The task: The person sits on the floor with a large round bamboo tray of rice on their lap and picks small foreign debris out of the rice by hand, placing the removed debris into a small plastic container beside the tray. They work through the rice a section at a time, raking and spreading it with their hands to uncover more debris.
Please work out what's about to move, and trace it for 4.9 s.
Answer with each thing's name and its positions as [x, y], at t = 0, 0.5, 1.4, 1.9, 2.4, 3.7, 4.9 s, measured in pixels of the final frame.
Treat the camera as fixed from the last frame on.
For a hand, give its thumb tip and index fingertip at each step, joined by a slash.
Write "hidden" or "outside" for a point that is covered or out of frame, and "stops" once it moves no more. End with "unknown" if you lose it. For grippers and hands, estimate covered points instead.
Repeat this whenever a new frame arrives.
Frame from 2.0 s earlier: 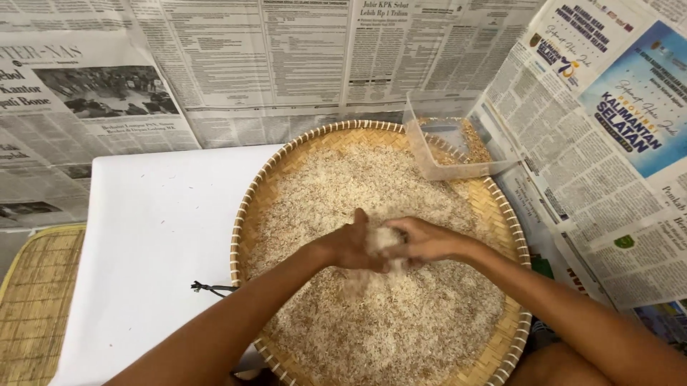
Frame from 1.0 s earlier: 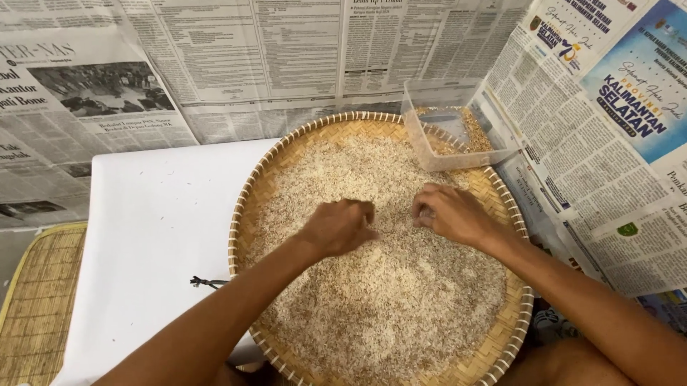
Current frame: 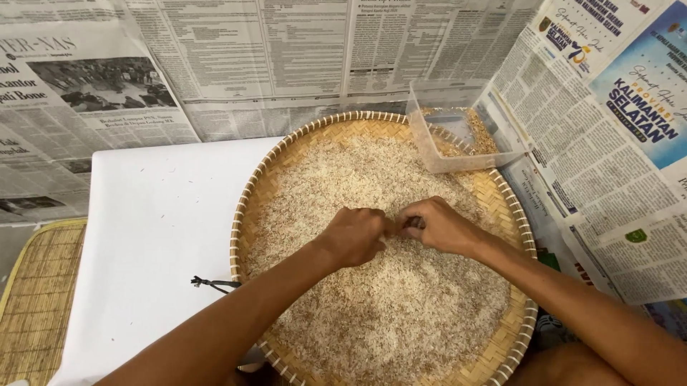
left hand: [378, 243]/[381, 238] [346, 219]/[350, 220] [365, 227]/[362, 230] [352, 238]/[341, 235] [327, 224]/[313, 218] [381, 235]/[382, 229] [332, 213]/[328, 216]
right hand: [405, 233]/[398, 231] [400, 233]/[395, 235] [482, 141]/[473, 127] [424, 220]/[422, 221] [426, 220]/[423, 220] [429, 228]/[428, 229] [420, 256]/[418, 255]

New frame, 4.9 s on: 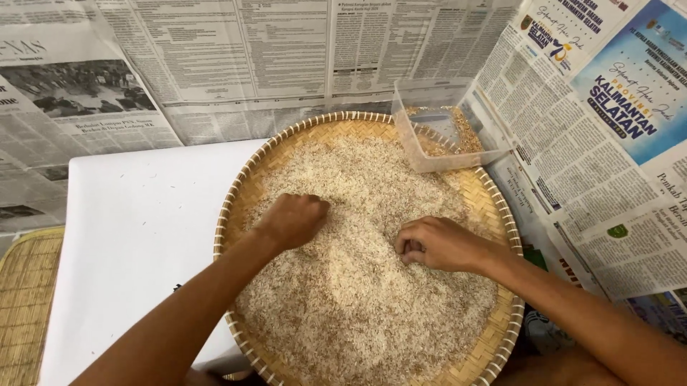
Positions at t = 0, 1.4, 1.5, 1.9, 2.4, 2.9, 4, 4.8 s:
left hand: [318, 216]/[314, 219] [358, 242]/[349, 221] [343, 228]/[336, 207] [341, 236]/[343, 226] [315, 226]/[315, 214] [323, 223]/[327, 212] [336, 243]/[324, 234] [342, 250]/[337, 244]
right hand: [406, 256]/[404, 255] [402, 243]/[398, 214] [389, 256]/[378, 228] [423, 228]/[414, 222] [390, 234]/[387, 232] [392, 234]/[385, 232] [406, 241]/[405, 241] [399, 235]/[392, 233]

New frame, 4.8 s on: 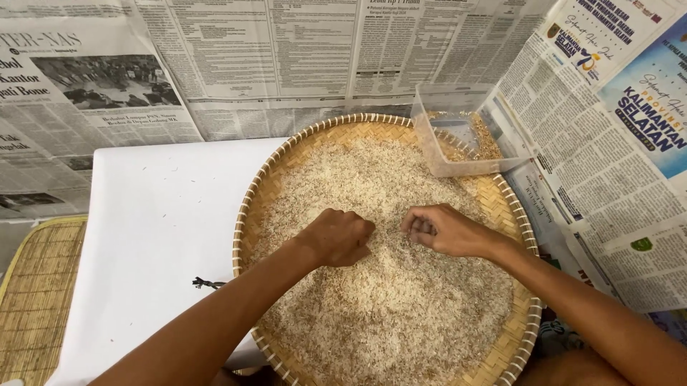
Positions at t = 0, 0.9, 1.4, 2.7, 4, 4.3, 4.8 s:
left hand: [358, 249]/[352, 244] [337, 231]/[340, 223] [347, 232]/[347, 228] [372, 234]/[346, 184] [367, 246]/[358, 197] [340, 238]/[347, 214] [343, 237]/[347, 212]
right hand: [416, 237]/[408, 235] [427, 207]/[424, 209] [474, 164]/[468, 155] [406, 233]/[438, 189] [437, 234]/[426, 223] [434, 215]/[434, 213] [391, 208]/[390, 208]

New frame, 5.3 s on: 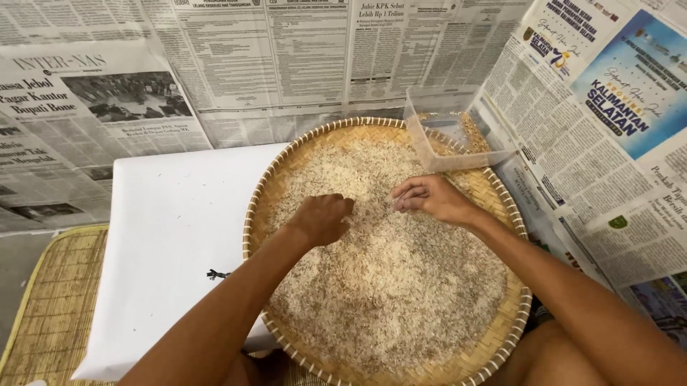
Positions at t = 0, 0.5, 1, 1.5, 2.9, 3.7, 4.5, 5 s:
left hand: [342, 227]/[342, 214] [344, 229]/[344, 216] [344, 226]/[345, 216] [362, 237]/[363, 232] [343, 243]/[330, 229] [354, 243]/[344, 239] [394, 278]/[394, 275] [352, 207]/[339, 190]
right hand: [406, 206]/[393, 197] [411, 204]/[405, 193] [413, 198]/[404, 193] [468, 138]/[465, 131] [368, 274]/[363, 270] [439, 182]/[435, 172] [406, 245]/[395, 231] [425, 212]/[434, 191]

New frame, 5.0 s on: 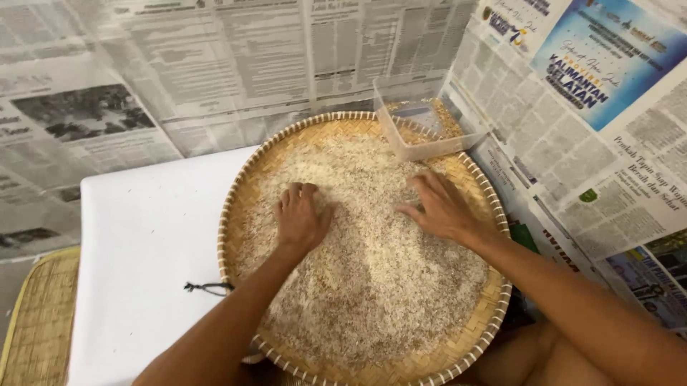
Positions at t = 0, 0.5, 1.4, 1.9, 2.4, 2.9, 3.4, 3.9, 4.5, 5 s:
left hand: [330, 208]/[316, 193] [349, 220]/[343, 207] [333, 229]/[339, 219] [330, 224]/[339, 208] [332, 225]/[337, 212] [350, 237]/[359, 226] [346, 235]/[354, 225] [337, 223]/[345, 217] [337, 225]/[340, 216] [335, 226]/[337, 219]
right hand: [400, 207]/[409, 186] [353, 250]/[345, 214] [413, 211]/[406, 204] [390, 205]/[391, 207] [396, 218]/[400, 216] [400, 214]/[396, 214] [391, 236]/[388, 237] [440, 131]/[447, 106] [398, 188]/[390, 179] [436, 129]/[437, 113]

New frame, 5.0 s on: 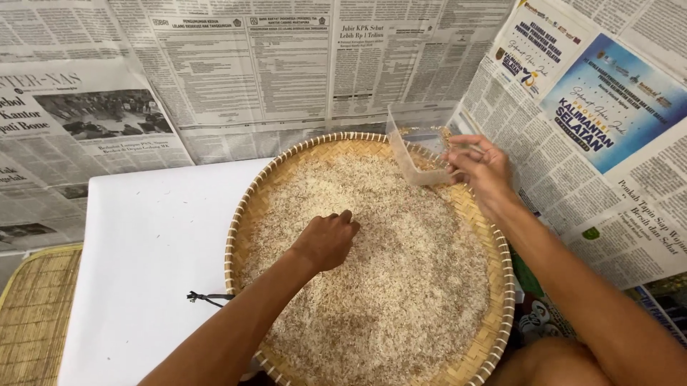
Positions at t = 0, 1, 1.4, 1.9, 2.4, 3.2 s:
left hand: [342, 241]/[344, 234] [343, 241]/[346, 233] [341, 240]/[342, 230] [342, 244]/[314, 202] [335, 272]/[349, 229] [339, 320]/[334, 324]
right hand: [451, 155]/[452, 139] [463, 145]/[456, 139] [413, 224]/[394, 220] [416, 236]/[428, 215] [385, 264]/[376, 247] [367, 319]/[356, 319]

